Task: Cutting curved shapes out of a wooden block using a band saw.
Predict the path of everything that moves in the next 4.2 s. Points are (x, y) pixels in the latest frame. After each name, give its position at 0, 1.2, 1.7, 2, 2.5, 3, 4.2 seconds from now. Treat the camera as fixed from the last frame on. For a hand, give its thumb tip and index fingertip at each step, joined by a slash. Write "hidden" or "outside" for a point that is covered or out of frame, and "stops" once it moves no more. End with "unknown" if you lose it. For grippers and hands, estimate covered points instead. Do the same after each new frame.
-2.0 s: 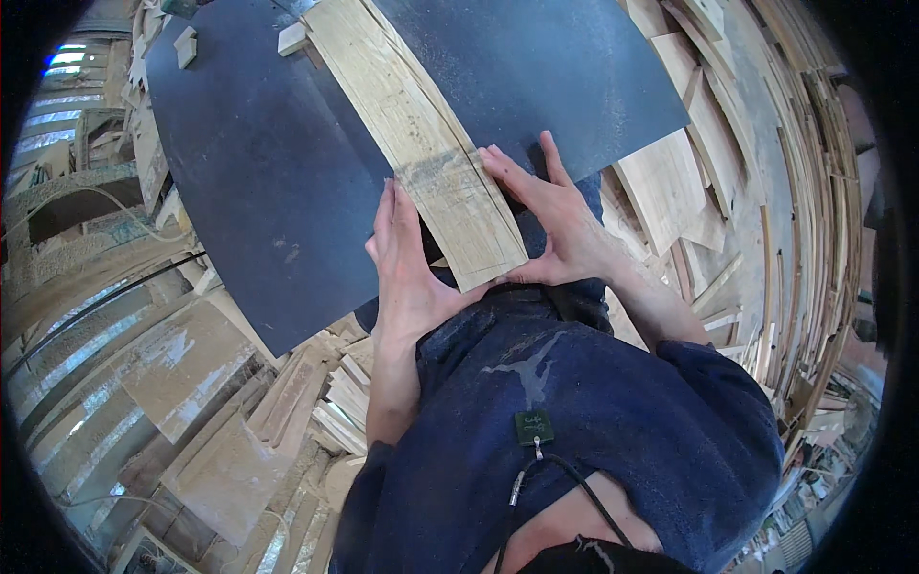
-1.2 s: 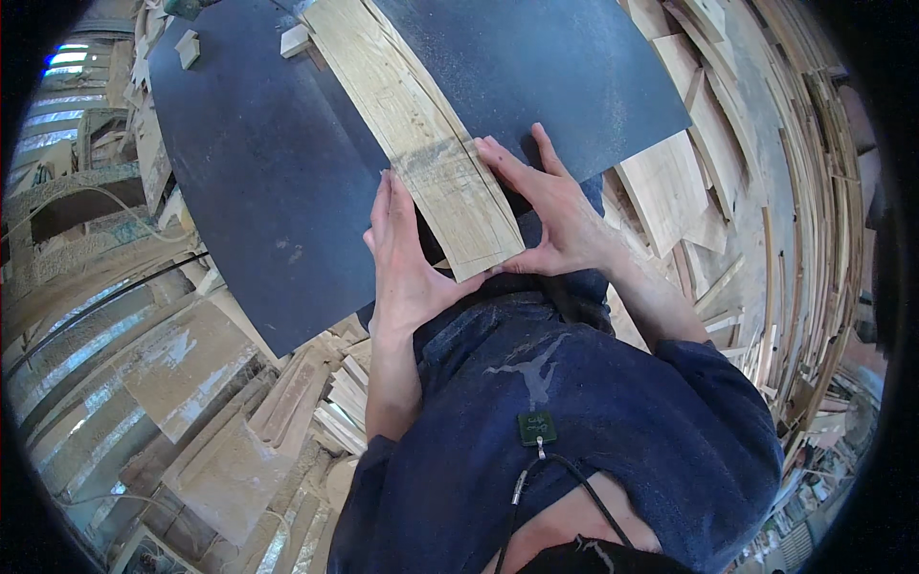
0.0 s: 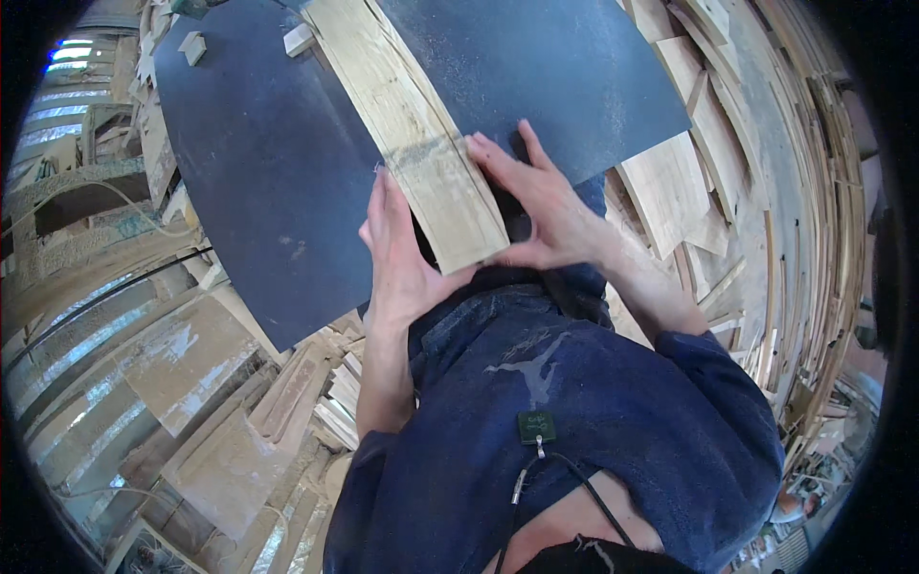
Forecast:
long curved wooden block with pencil lines: (408, 131) (402, 128) (400, 124) (400, 120) (399, 113) (395, 107) (386, 92)
right hand: (488, 259)/(475, 145) (487, 253)/(467, 138) (490, 244)/(465, 128) (488, 240)/(465, 124) (491, 228)/(464, 117) (482, 225)/(460, 104) (472, 203)/(445, 89)

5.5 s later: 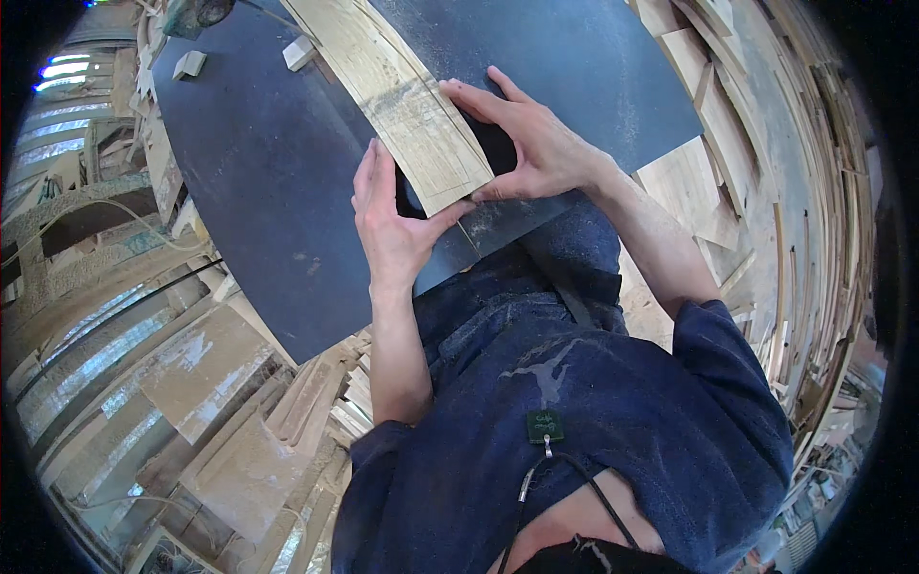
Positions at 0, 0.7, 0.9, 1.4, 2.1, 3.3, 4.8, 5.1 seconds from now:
long curved wooden block with pencil lines: (392, 92) (386, 84) (386, 83) (380, 77) (377, 72) (370, 60) (370, 56) (369, 51)
left hand: (467, 208)/(388, 137) (460, 194)/(385, 135) (461, 192)/(387, 134) (451, 183)/(383, 132) (451, 173)/(382, 127) (270, 24)/(257, 16) (298, 2)/outside outside
right hand: (476, 199)/(448, 81) (467, 183)/(436, 72) (465, 182)/(436, 70) (458, 175)/(428, 65) (451, 166)/(421, 59) (445, 144)/(419, 46) (443, 126)/(417, 47) (439, 123)/(414, 45)

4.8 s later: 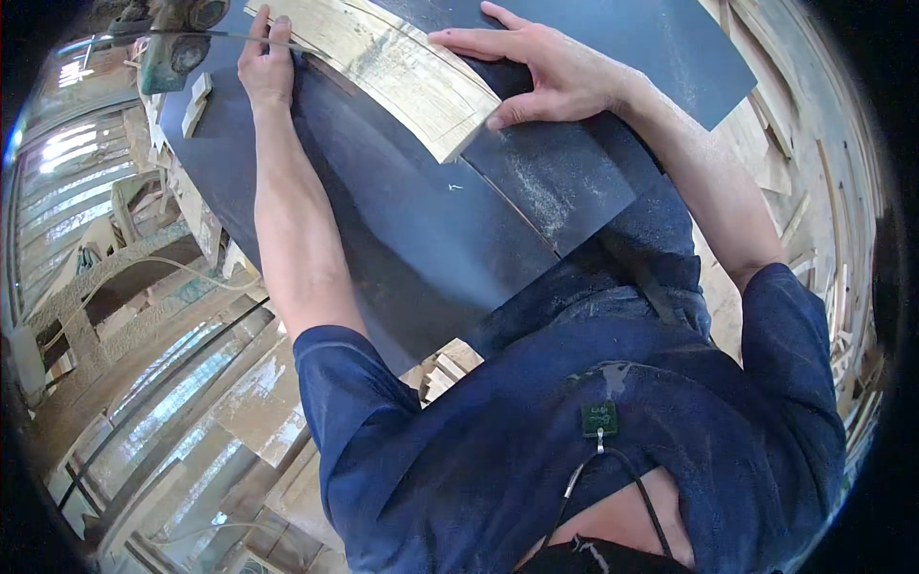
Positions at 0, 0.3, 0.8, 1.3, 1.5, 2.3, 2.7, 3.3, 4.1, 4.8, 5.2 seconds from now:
long curved wooden block with pencil lines: (383, 57) (381, 53) (375, 51) (367, 50) (366, 47) (363, 45) (357, 42) (350, 37) (343, 33) (339, 29) (332, 29)
left hand: (287, 22)/(267, 13) (283, 19)/(266, 11) (282, 17)/(265, 8) (275, 16)/(260, 9) (278, 12)/(261, 6) (276, 9)/(263, 3) (272, 11)/(258, 5) (268, 9)/(254, 2) (264, 5)/outside (261, 10)/(249, 1) (256, 8)/(245, 0)
right hand: (486, 118)/(433, 36) (481, 116)/(429, 35) (476, 112)/(423, 30) (465, 109)/(416, 28) (465, 108)/(415, 29) (460, 103)/(409, 23) (451, 95)/(400, 19) (444, 92)/(394, 13) (434, 88)/(384, 10) (433, 79)/outside (428, 78)/outside

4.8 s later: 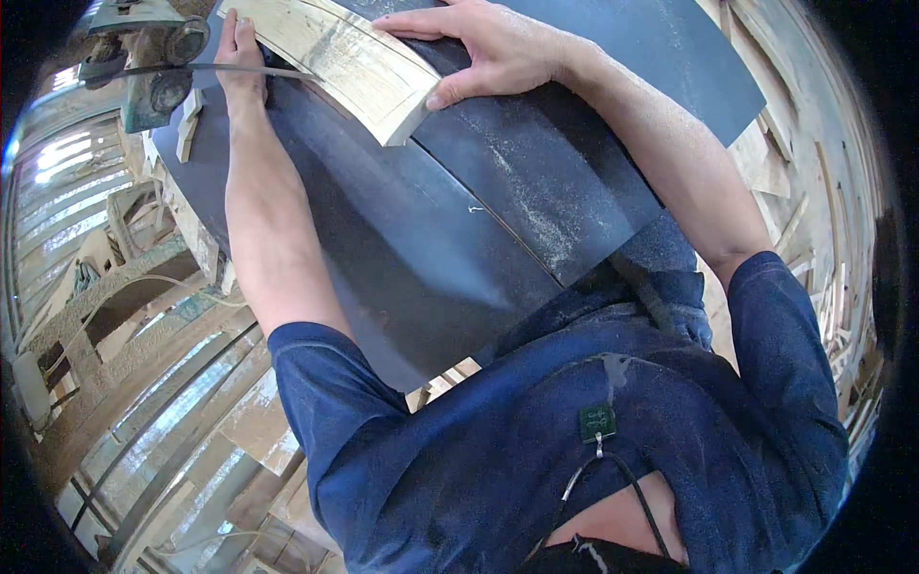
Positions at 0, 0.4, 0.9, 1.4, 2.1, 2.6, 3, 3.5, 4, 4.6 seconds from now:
long curved wooden block with pencil lines: (330, 47) (323, 47) (319, 42) (313, 41) (307, 36) (303, 37) (299, 37) (290, 39) (285, 42) (280, 41)
left hand: (247, 25)/(235, 15) (243, 24)/(230, 14) (239, 21)/(227, 14) (234, 22)/(224, 14) (231, 20)/(222, 13) (229, 18)/(221, 12) (227, 20)/(219, 14) (216, 30)/(209, 25) (212, 35)/(207, 28) (207, 35)/(205, 28)
right hand: (433, 109)/(375, 15) (428, 108)/(368, 15) (419, 98)/(358, 11) (416, 96)/(357, 9) (393, 87)/(345, 17) (398, 85)/(342, 7) (393, 80)/(337, 9) (386, 69)/(331, 5) (370, 65)/(330, 15) (361, 62)/(322, 27)

